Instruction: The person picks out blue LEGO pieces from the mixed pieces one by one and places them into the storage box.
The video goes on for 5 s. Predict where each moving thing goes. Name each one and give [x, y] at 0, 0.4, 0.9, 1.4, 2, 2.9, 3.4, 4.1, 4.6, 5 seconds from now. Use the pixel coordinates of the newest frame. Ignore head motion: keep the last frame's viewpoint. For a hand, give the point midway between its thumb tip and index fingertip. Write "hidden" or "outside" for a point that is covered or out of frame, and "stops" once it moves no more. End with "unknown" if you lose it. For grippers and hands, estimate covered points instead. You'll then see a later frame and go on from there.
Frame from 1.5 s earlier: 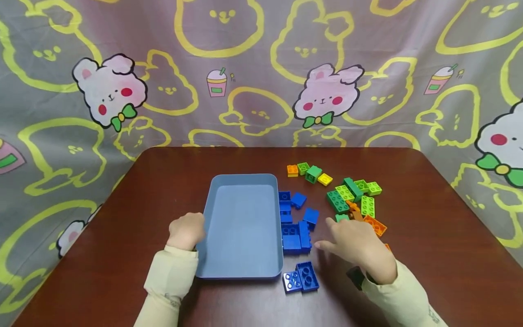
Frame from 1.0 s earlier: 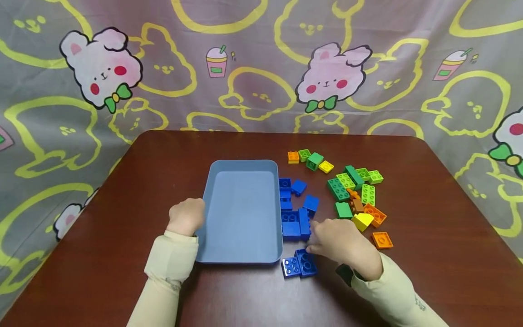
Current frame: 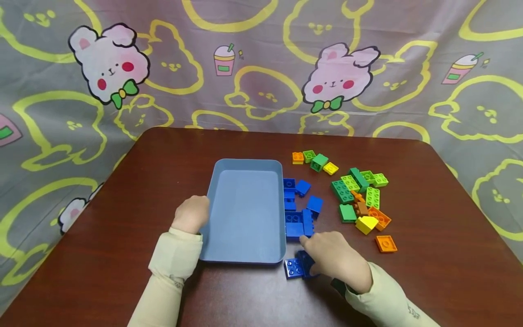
blue 2x3 LEGO brick: [306, 263] [304, 264] [303, 265] [302, 262] [306, 255] [285, 229] [260, 227] [243, 244] [241, 251] [239, 252]
right hand: [309, 266] [308, 267] [308, 270] [305, 265] [310, 257] [286, 229] [261, 228] [244, 241] [240, 247] [237, 251]

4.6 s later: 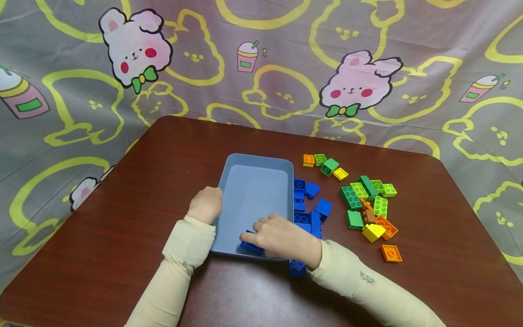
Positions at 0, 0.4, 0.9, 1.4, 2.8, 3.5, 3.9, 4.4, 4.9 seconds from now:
right hand: [250, 242] [247, 246] [244, 249] [243, 248] [270, 235] [292, 246] [297, 253] [297, 265] [297, 264]

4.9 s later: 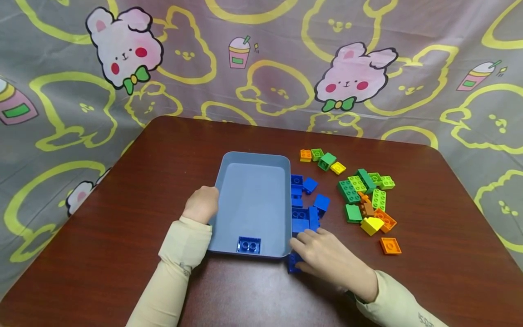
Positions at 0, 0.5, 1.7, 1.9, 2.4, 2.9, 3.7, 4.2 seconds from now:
blue square 2x2 LEGO brick: [293, 263] [294, 262] [293, 262] [295, 261] [300, 256] [303, 249] [297, 235] [282, 228]
right hand: [295, 261] [293, 264] [293, 264] [295, 264] [299, 262] [304, 258] [298, 245] [283, 239]

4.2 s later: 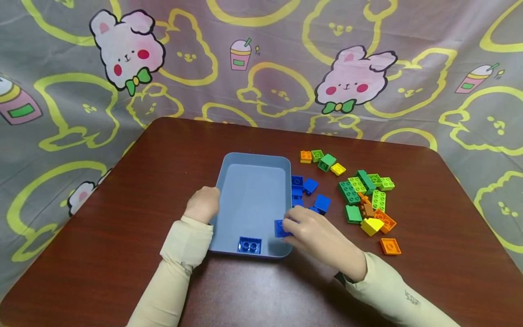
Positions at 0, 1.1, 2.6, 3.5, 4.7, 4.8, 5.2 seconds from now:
blue square 2x2 LEGO brick: [283, 228] [261, 227] [254, 230] stops
right hand: [284, 239] [260, 236] [253, 235] [256, 232] [297, 224] [300, 224] [312, 225]

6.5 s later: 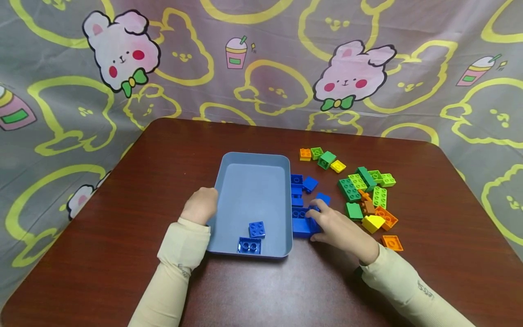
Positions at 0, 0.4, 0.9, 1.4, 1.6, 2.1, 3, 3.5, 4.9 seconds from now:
long blue 2x4 LEGO brick: [314, 223] [315, 222] [317, 220] [317, 216] [317, 214] [311, 207] [292, 205] [286, 204] [267, 212]
right hand: [308, 229] [309, 230] [311, 227] [311, 222] [312, 220] [305, 215] [287, 212] [280, 212] [265, 218]

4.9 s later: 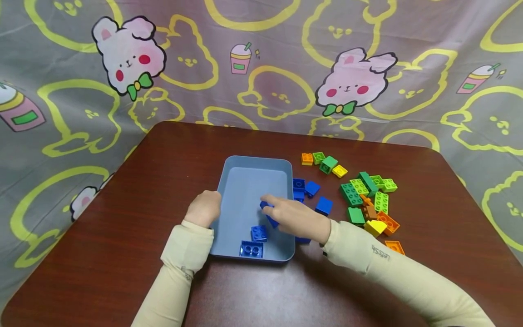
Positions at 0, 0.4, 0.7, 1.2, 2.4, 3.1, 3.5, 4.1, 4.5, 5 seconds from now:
long blue 2x4 LEGO brick: [270, 215] [264, 217] [262, 217] stops
right hand: [268, 221] [264, 222] [262, 222] [259, 225] [260, 225] [263, 225] [267, 224] [277, 225] [284, 225] [292, 227]

